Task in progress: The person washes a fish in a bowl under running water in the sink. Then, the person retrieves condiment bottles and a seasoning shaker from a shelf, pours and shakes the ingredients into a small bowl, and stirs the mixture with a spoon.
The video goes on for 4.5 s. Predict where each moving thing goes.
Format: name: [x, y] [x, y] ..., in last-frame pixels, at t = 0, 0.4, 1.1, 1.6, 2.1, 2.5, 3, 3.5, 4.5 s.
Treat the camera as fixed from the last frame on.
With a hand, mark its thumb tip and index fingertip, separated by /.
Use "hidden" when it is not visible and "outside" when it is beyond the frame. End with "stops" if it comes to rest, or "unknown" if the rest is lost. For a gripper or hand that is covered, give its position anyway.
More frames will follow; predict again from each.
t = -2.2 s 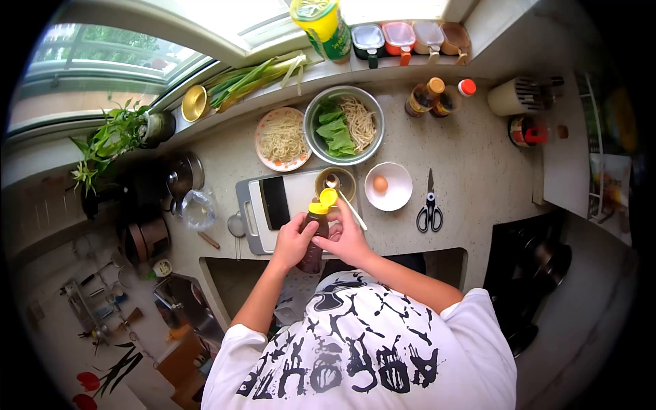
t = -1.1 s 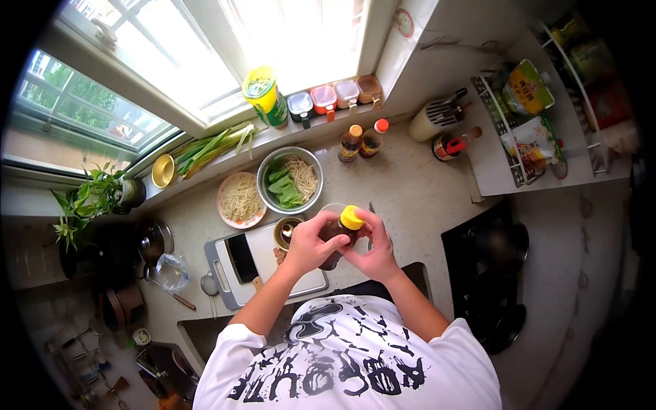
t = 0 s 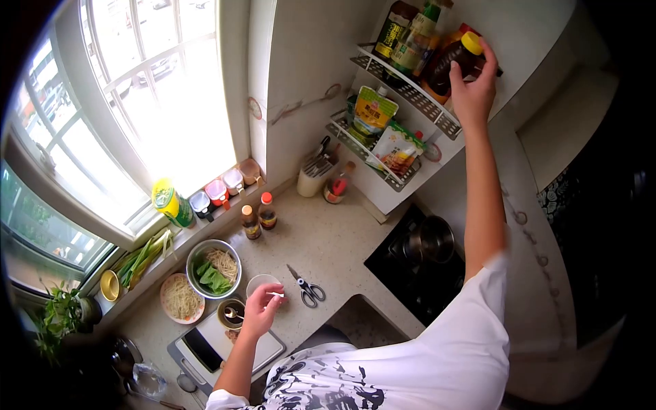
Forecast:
dark sauce bottle with yellow cap: [452, 65] [432, 67] [431, 69] [431, 69] [431, 69] [431, 69] hidden hidden hidden
seasoning shaker with black lid: [476, 85] [476, 85] [473, 91] [389, 168] [236, 312] [234, 327] [242, 335] [235, 346] [231, 348]
left hand: [278, 297]/[280, 288] [268, 307]/[269, 300] [263, 304]/[265, 297] [264, 305]/[249, 280] [249, 332]/[213, 290] [248, 344]/[224, 315] [250, 348]/[231, 329] [246, 354]/[231, 340] [226, 338]/[237, 340]
right hand: [454, 64]/[479, 42] [431, 68]/[449, 45] [471, 76]/[504, 78] [377, 203]/[419, 134] [240, 340]/[223, 289] [238, 344]/[203, 308] [248, 347]/[236, 322] [245, 343]/[231, 331] [261, 324]/[269, 327]

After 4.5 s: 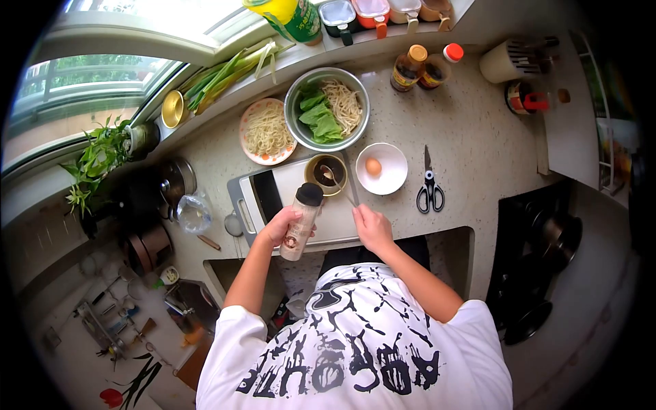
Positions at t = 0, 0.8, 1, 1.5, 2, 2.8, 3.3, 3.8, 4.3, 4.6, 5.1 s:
seasoning shaker with black lid: [300, 221] [304, 217] [306, 216] [307, 214] stops
long-handled metal spoon: [339, 188] [350, 184] [350, 183] [352, 184] [353, 187] stops
left hand: [300, 212]/[313, 213] [305, 200]/[319, 209] [308, 200]/[320, 207] [307, 192]/[323, 208] [301, 187]/[326, 209] [305, 190]/[327, 209] [302, 187]/[326, 205] [302, 190]/[326, 210] stops
right hand: [354, 210]/[361, 218] [363, 212]/[370, 219] stops

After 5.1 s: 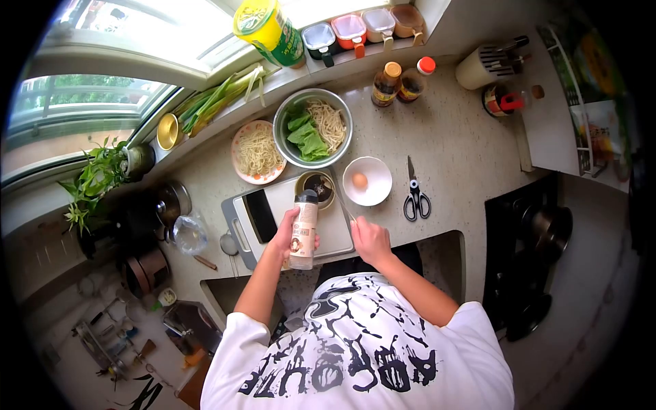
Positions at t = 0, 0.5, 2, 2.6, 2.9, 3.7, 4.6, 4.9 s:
seasoning shaker with black lid: [303, 230] [303, 232] [325, 248] [333, 252] [348, 250] [455, 77] [431, 80] [431, 80]
long-handled metal spoon: [339, 202] [339, 203] [317, 205] [317, 205] [317, 205] [317, 205] [317, 205] [313, 209]
left hand: [295, 208]/[316, 224] [294, 210]/[316, 225] [341, 266]/[329, 230] [348, 266]/[334, 230] [362, 262]/[344, 221] [329, 240]/[319, 209] [292, 204]/[289, 200] [303, 197]/[299, 204]
right hand: [353, 225]/[359, 232] [352, 223]/[359, 230] [333, 267]/[332, 238] [340, 268]/[337, 236] [342, 269]/[350, 224] [447, 80]/[468, 65] [415, 177]/[417, 173] [354, 218]/[360, 213]

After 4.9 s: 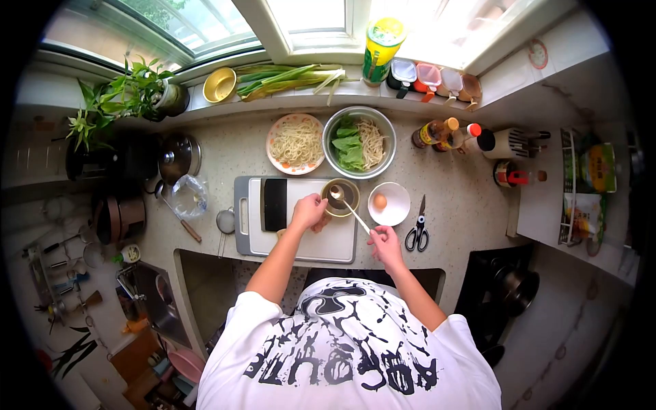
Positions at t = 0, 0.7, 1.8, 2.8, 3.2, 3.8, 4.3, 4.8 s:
long-handled metal spoon: [352, 211] [355, 211] [383, 218] [388, 222] [388, 222] [390, 223] [381, 234] [390, 222]
small gold metal bowl: [340, 198] [344, 201] [356, 203] [357, 207] [360, 209] stops
left hand: [326, 200]/[319, 204] [329, 209]/[332, 210] [338, 213]/[343, 213] [341, 217]/[344, 220] [343, 219]/[347, 220] [345, 221]/[349, 222] stops
right hand: [371, 232]/[375, 230] [376, 218]/[375, 209] [401, 218]/[393, 218] [401, 220]/[394, 220] [397, 220]/[391, 220] [397, 221]/[394, 220] [393, 227]/[387, 229] [396, 222]/[392, 221]

